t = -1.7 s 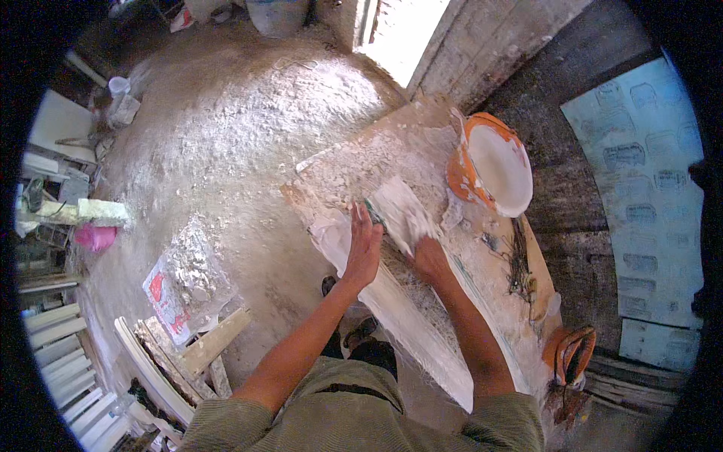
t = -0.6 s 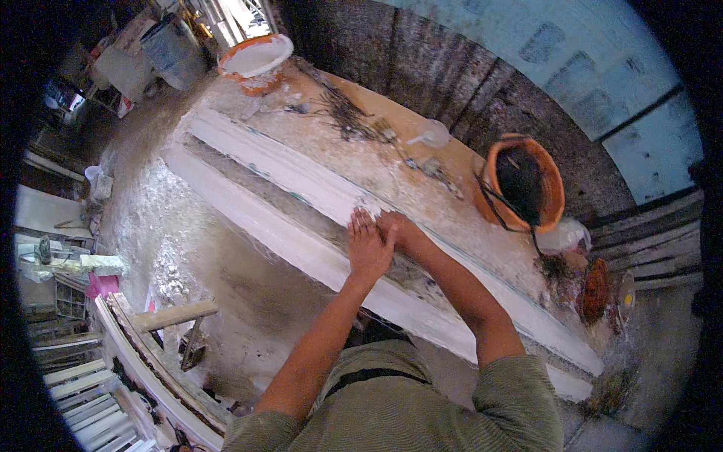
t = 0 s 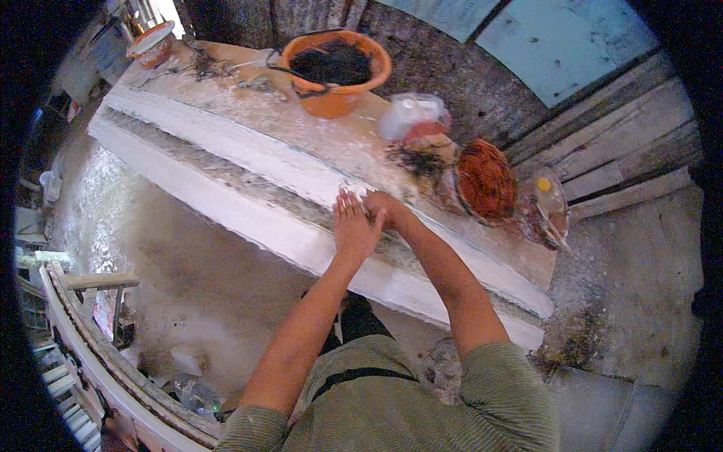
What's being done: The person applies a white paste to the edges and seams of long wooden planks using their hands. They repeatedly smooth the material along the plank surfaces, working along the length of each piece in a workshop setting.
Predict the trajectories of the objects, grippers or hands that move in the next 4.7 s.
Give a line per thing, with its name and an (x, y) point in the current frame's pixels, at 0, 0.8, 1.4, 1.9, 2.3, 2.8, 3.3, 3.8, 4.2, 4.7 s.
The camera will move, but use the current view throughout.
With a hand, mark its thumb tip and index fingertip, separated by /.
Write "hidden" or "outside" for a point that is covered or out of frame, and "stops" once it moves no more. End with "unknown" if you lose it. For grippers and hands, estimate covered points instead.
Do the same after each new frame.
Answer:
left hand: (373, 205)/(338, 187) (538, 309)/(523, 292) (535, 303)/(525, 285) (496, 280)/(474, 268) (421, 236)/(389, 225) (284, 159)/(255, 152) (157, 121)/(143, 113) (101, 112)/(102, 114) (100, 108)/(104, 109) (127, 84)/(133, 82)
right hand: (362, 213)/(361, 201) (521, 302)/(520, 294) (526, 320)/(526, 313) (493, 297)/(493, 286) (408, 242)/(407, 229) (282, 179)/(285, 170) (169, 132)/(174, 129) (120, 109)/(123, 105) (138, 121)/(143, 118) (175, 124)/(183, 117)

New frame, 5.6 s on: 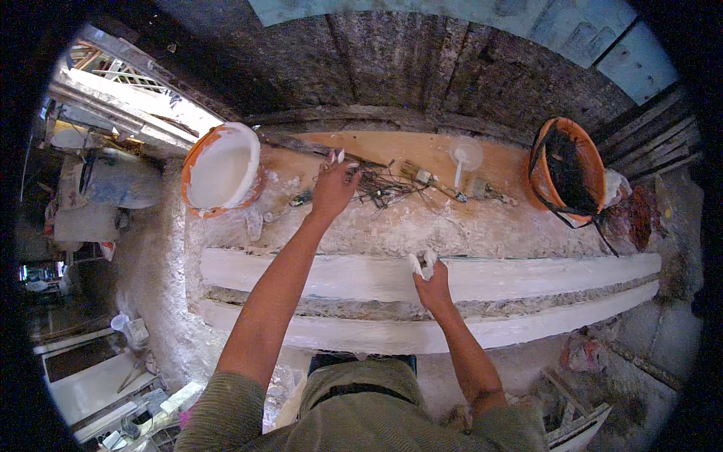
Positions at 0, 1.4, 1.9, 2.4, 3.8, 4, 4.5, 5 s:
thin bent dark wire: hidden (334, 193) (322, 241) (248, 271) (211, 257) stops
thin bent dark wire: hidden (319, 188) (280, 222) (203, 260) (195, 302) (193, 307) (197, 298) (195, 299)
left hand: (358, 176)/(350, 165) (316, 189)/(317, 189) (269, 216)/(270, 214) (201, 259)/(206, 258) (197, 306)/(200, 301) (195, 309)/(198, 304) (201, 302)/(201, 297) (201, 304)/(201, 299)
right hand: (413, 272)/(420, 260) (350, 222)/(356, 202) (324, 231)/(328, 220) (275, 233)/(280, 233) (222, 316)/(226, 298) (221, 318)/(220, 301) (268, 310)/(289, 313) (351, 302)/(376, 312)

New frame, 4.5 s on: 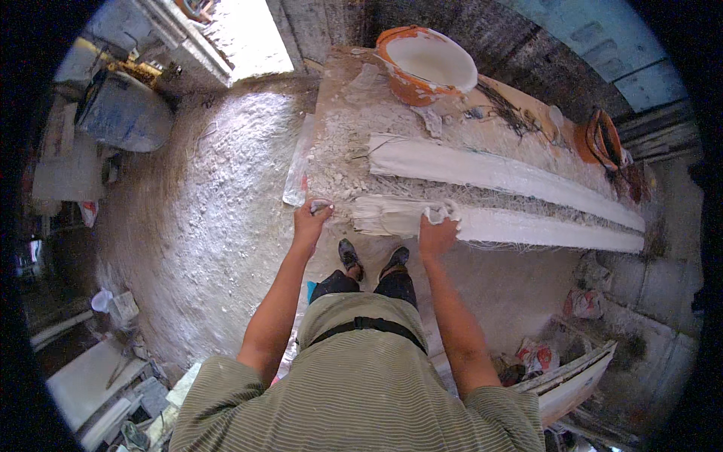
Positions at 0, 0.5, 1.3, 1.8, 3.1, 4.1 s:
left hand: (333, 208)/(330, 204) (327, 213)/(326, 208) (337, 213)/(337, 210) (333, 214)/(335, 211) (397, 240)/(420, 213) (452, 247)/(472, 221)
right hand: (422, 216)/(444, 218) (497, 206)/(512, 216) (359, 239)/(373, 232) (339, 216)/(357, 219) (422, 215)/(434, 220) (477, 216)/(483, 223)

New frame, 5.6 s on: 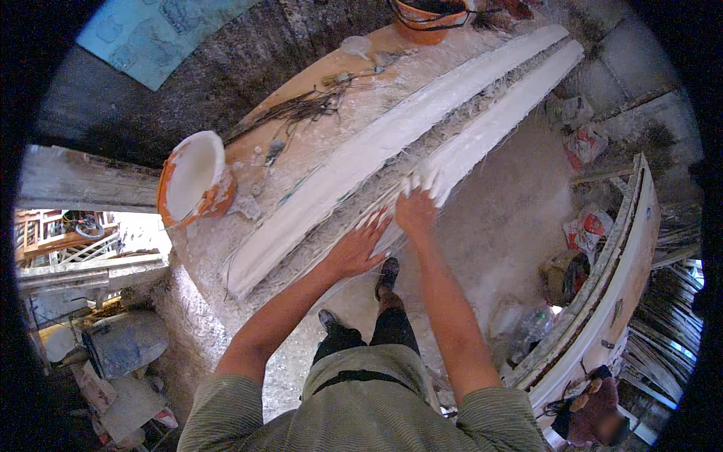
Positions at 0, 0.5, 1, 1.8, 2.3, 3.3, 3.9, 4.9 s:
left hand: (387, 254)/(388, 216) (414, 241)/(419, 207) (284, 352)/(286, 324) (275, 323)/(282, 303) (280, 334)/(288, 316) (287, 345)/(297, 331) (315, 312)/(324, 293) unknown
right hand: (401, 195)/(416, 191) (453, 144)/(469, 147) (311, 294)/(331, 283) (283, 350)/(298, 340) (323, 302)/(344, 291) (320, 298)/(333, 290) (341, 268)/(359, 257) (337, 266)/(348, 257)

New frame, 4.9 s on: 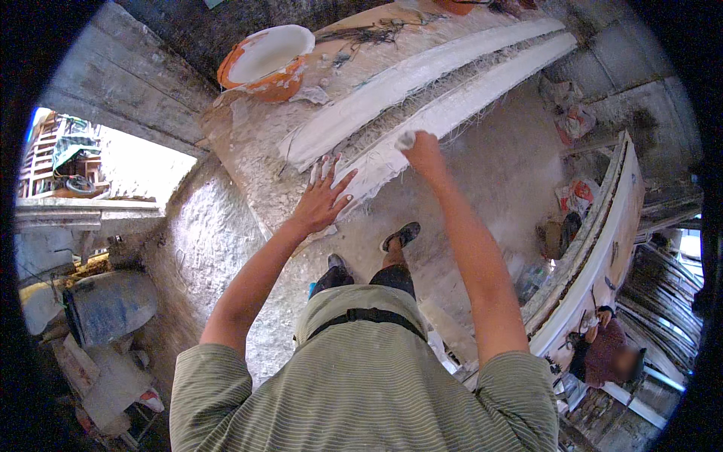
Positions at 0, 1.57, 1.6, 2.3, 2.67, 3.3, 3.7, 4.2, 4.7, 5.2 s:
right hand: (401, 149)/(410, 141) (406, 176)/(407, 174) (406, 168)/(409, 166) (388, 198)/(399, 190) (382, 191)/(395, 188) (449, 120)/(455, 120) (451, 124)/(459, 126) (464, 119)/(469, 122) (510, 75)/(509, 80) (503, 93)/(506, 97)

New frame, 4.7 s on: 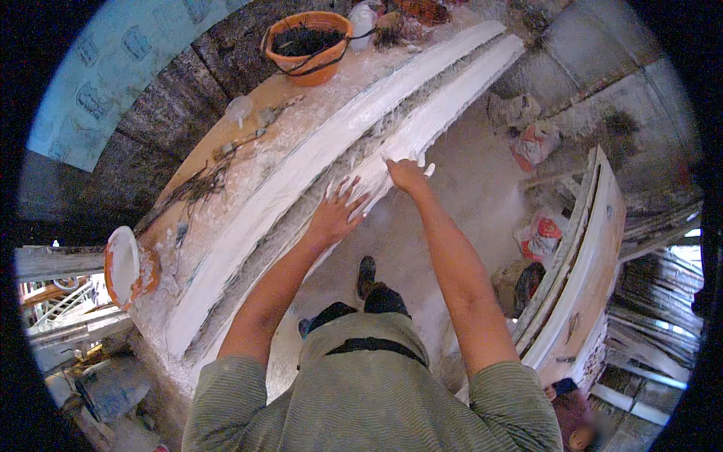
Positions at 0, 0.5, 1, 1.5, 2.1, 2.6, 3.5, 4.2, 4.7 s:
left hand: (363, 218)/(366, 195) (374, 223)/(371, 199) (381, 215)/(375, 190) (265, 350)/(260, 325) (235, 373)/(228, 347) (303, 289)/(300, 256) (326, 264)/(322, 233) (420, 171)/(415, 148) (384, 212)/(376, 188)
right hand: (386, 168)/(392, 170) (377, 199)/(390, 195) (390, 164)/(406, 156) (277, 318)/(290, 298) (246, 323)/(262, 307) (326, 218)/(343, 210) (345, 198)/(360, 190) (413, 138)/(423, 132) (358, 166)/(360, 155)

